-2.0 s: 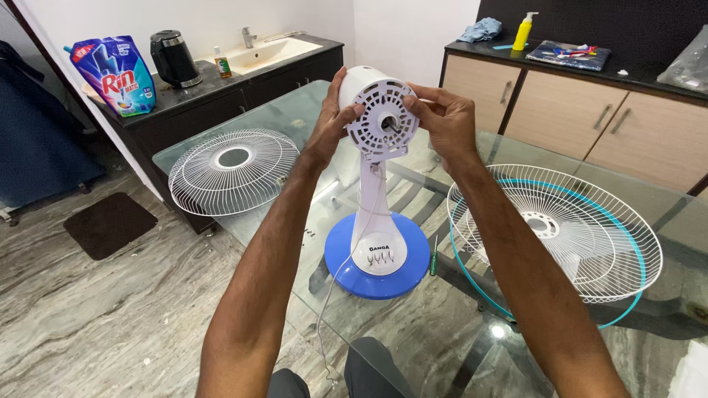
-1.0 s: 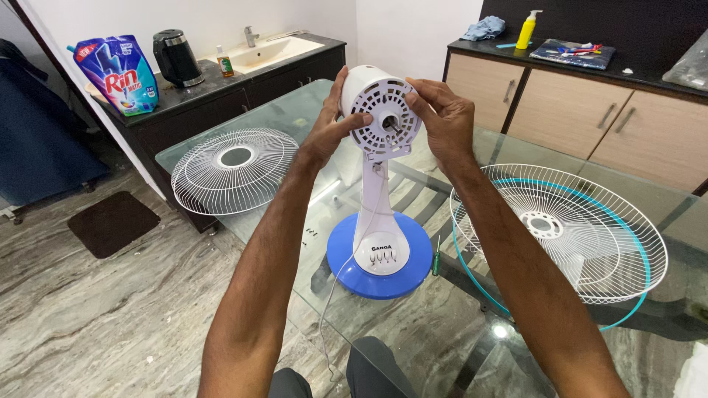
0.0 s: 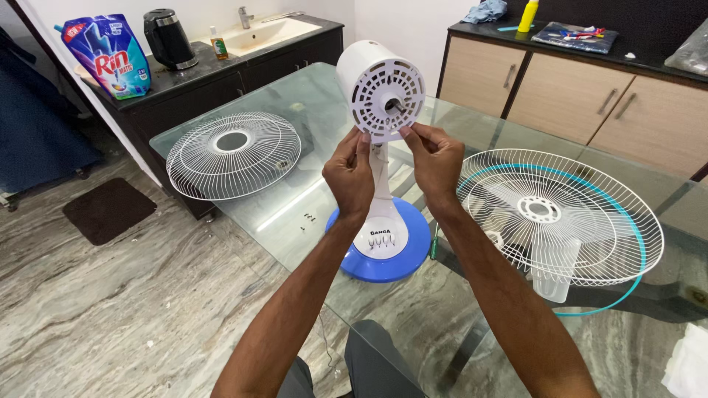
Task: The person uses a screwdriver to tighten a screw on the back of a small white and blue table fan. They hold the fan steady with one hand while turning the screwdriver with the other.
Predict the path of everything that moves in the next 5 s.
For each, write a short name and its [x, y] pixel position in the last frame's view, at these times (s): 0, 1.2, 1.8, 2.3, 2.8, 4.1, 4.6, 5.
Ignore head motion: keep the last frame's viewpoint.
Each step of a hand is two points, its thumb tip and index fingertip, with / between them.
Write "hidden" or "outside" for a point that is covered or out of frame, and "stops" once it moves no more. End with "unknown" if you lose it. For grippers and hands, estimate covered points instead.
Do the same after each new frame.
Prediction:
left hand: [366, 137]/[367, 126] [337, 103]/[320, 75] [353, 47]/[375, 49] [359, 63]/[376, 47] [386, 87]/[378, 52] [386, 94]/[377, 53] stops
right hand: [405, 133]/[408, 125] [410, 132]/[415, 119] [413, 133]/[415, 125] [415, 130]/[415, 126] [415, 129]/[418, 125] [408, 134]/[405, 99] [404, 131]/[403, 105] [436, 78]/[422, 59]

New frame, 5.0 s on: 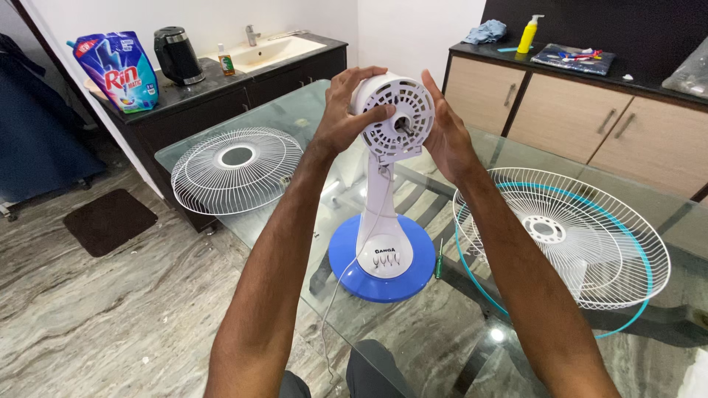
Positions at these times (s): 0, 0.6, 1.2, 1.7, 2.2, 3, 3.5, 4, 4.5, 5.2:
left hand: [392, 115]/[383, 76] [394, 117]/[385, 77] [381, 123]/[364, 71] [382, 119]/[368, 70] [378, 152]/[341, 103] [390, 160]/[342, 104] [395, 165]/[339, 107] [394, 160]/[345, 111] [395, 155]/[348, 110] [390, 149]/[375, 124]
right hand: [442, 102]/[427, 82] [422, 103]/[401, 79] [417, 117]/[394, 111] [420, 112]/[398, 110] [407, 140]/[397, 130] [404, 140]/[392, 134] [406, 137]/[392, 127] [406, 137]/[395, 128] [406, 137]/[393, 133] [402, 141]/[392, 129]

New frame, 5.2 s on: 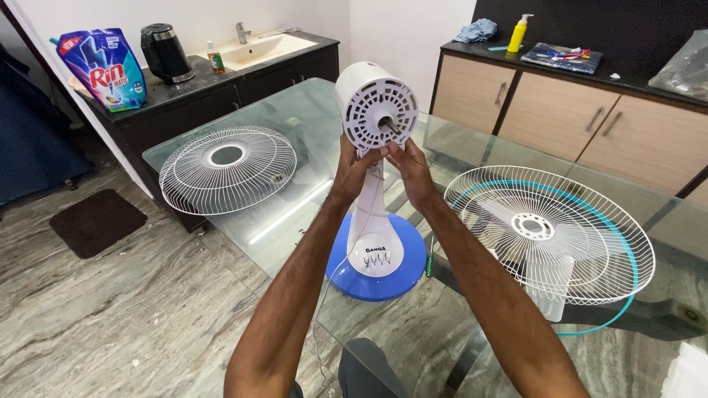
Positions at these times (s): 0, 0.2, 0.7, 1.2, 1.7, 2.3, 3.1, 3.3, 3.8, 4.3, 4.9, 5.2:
left hand: [382, 152]/[367, 127] [382, 153]/[368, 128] [387, 156]/[371, 130] [384, 153]/[369, 135] [384, 153]/[344, 117] [373, 130]/[340, 93] [370, 127]/[347, 88] [370, 127]/[346, 86] [362, 131]/[330, 98] [316, 223]/[314, 220] [295, 260]/[298, 243] [305, 261]/[306, 261]
right hand: [394, 144]/[384, 131] [394, 146]/[389, 129] [397, 149]/[389, 142] [395, 148]/[386, 138] [413, 128]/[400, 108] [406, 121]/[385, 111] [403, 120]/[386, 113] [403, 121]/[387, 112] [419, 127]/[398, 120] [405, 212]/[404, 213] [382, 246]/[390, 237] [383, 245]/[390, 237]

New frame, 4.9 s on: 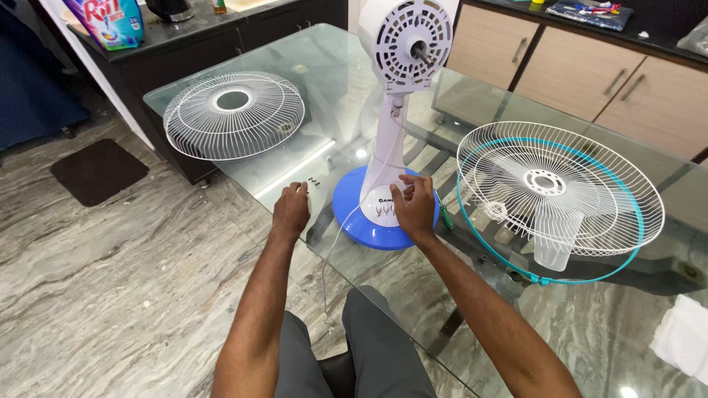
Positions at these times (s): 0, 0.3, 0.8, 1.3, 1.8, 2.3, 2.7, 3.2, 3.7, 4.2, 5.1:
small metal screw: hidden hidden [310, 181] [366, 137] [386, 117] [448, 41] [425, 9] [413, 22] [420, 25] [422, 25] [415, 22]
left hand: [302, 201]/[305, 184] [312, 203]/[312, 203] [309, 192]/[316, 188] [363, 140]/[350, 132] [377, 118]/[362, 114] [389, 57]/[352, 26] [422, 69]/[422, 52] [424, 68]/[420, 55] [407, 72]/[402, 40] [427, 99]/outside [422, 80]/outside
right hand: [392, 187]/[400, 178] [393, 185]/[400, 177] [403, 178]/[407, 174] [384, 149]/[394, 133] [391, 128]/[392, 115] [450, 45]/[460, 41] [429, 11]/[436, 8] [417, 25]/[420, 15] [425, 26]/[428, 19] [423, 29]/[429, 21] [418, 25]/[421, 16]

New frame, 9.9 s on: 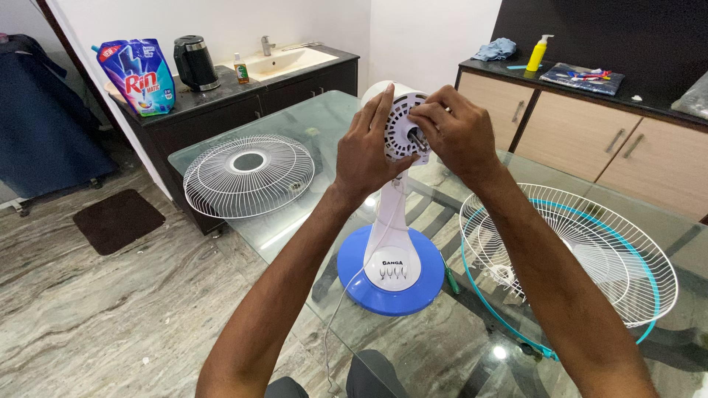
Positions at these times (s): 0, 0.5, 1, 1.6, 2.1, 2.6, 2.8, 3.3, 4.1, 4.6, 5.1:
green screwdriver: [450, 280] [450, 280] [450, 280] [450, 280] [450, 280] [448, 269] [450, 268] [496, 171] [451, 138] [446, 137] [435, 134]
left hand: [419, 158]/[388, 85] [420, 158]/[390, 84] [419, 158]/[390, 85] [420, 160]/[389, 86] [422, 167]/[382, 89] [420, 162]/[383, 97] [420, 160]/[384, 98] [425, 156]/[392, 95] [416, 145]/[395, 109] [422, 145]/[391, 98] [421, 144]/[392, 97]
right hand: [410, 117]/[416, 113] [413, 118]/[416, 115] [412, 118]/[415, 115] [430, 109]/[434, 105] [450, 236]/[453, 234] [454, 277]/[457, 268] [457, 279]/[458, 271] [500, 174]/[499, 178] [440, 143]/[450, 136] [437, 142]/[446, 133] [427, 144]/[438, 126]

